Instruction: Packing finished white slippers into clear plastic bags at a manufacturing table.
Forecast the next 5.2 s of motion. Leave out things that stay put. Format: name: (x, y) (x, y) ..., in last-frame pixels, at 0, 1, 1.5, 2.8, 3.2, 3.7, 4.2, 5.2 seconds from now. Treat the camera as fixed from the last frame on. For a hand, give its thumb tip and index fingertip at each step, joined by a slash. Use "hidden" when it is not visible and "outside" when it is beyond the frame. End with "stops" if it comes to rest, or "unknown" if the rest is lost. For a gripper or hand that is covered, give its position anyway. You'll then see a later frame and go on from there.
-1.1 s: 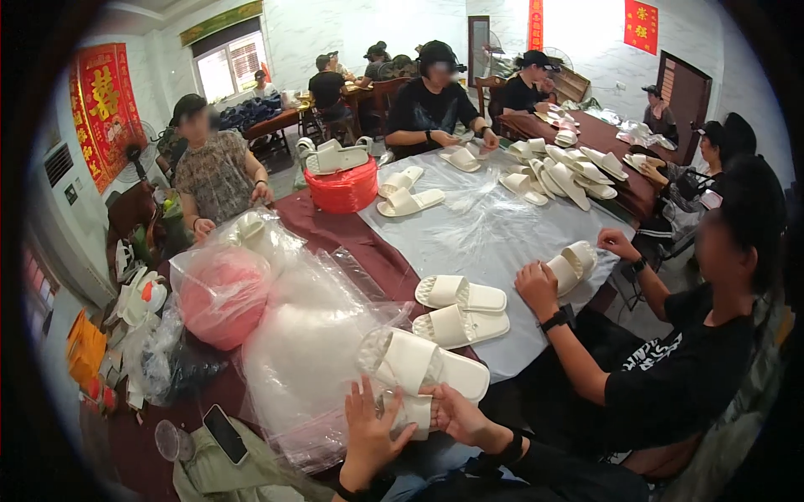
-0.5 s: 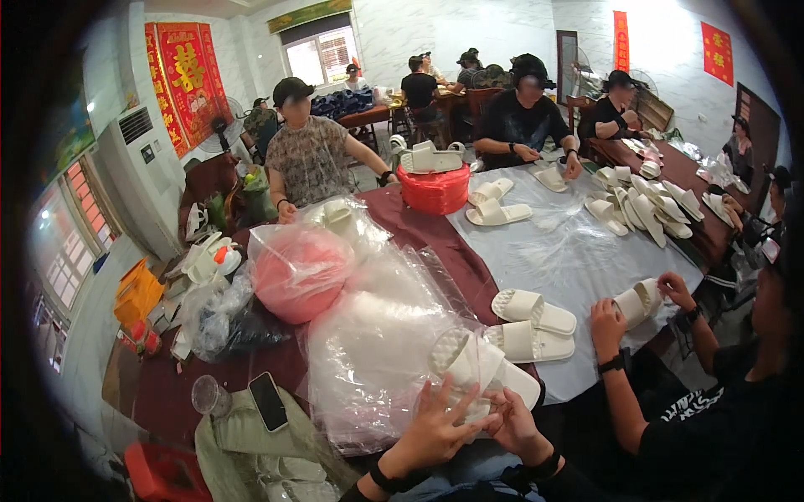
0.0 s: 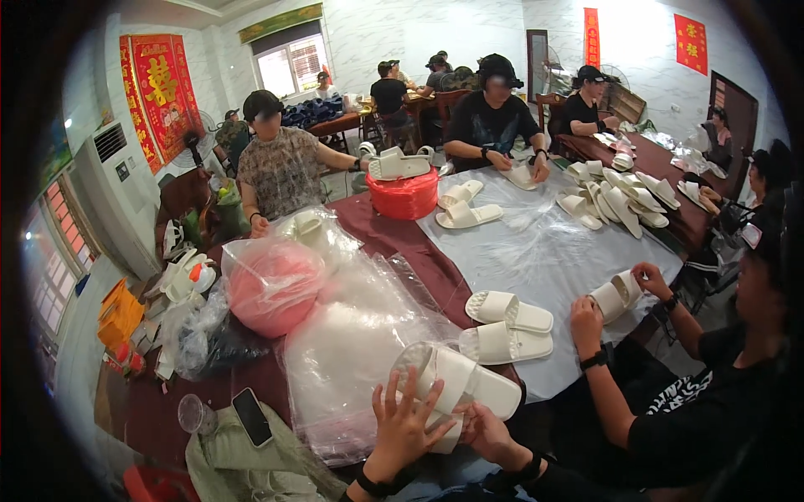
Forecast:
pair of white slippers: (454, 394) (455, 380) (453, 384) (468, 391) (457, 404) (450, 417) (465, 393) (467, 394)
clear plastic bag: (437, 393) (441, 383) (440, 382) (454, 389) (443, 404) (436, 416) (452, 397) (459, 392)
left hand: (453, 422)/(440, 384) (443, 432)/(454, 411) (418, 427)/(415, 397) (352, 437)/(336, 389) (385, 388)/(363, 355) (401, 394)/(389, 355) (392, 387)/(390, 355) (380, 399)/(340, 383)
right hand: (477, 403)/(452, 410) (473, 397)/(454, 394) (468, 395)/(444, 393) (461, 404)/(465, 399) (457, 414)/(456, 403) (445, 423)/(439, 417) (483, 395)/(472, 386) (491, 388)/(480, 381)

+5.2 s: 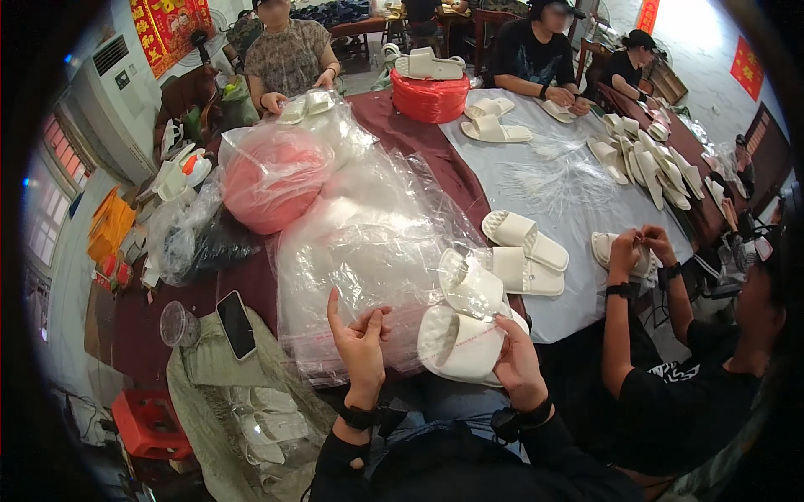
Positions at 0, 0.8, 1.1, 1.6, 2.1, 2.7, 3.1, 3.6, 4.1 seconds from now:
pair of white slippers: (472, 320) (453, 300) (443, 303) (436, 294) (415, 295) (414, 301) (414, 300) (407, 295) (408, 285)
clear plastic bag: (465, 316) (453, 293) (441, 296) (444, 274) (433, 294) (431, 298) (429, 299) (419, 295) (419, 302)
left hand: (379, 313)/(336, 291) (400, 337)/(373, 311) (428, 350)/(403, 314) (430, 367)/(415, 330) (408, 356)/(416, 343) (395, 366)/(393, 342) (393, 361)/(390, 346) (388, 367)/(392, 352) (407, 358)/(416, 352)
right hand: (500, 318)/(488, 307) (481, 336)/(453, 304) (482, 324)/(453, 301) (470, 314)/(449, 294) (412, 306)/(392, 286) (422, 357)/(409, 337) (414, 363)/(405, 335) (409, 359)/(404, 326) (451, 344)/(443, 320)

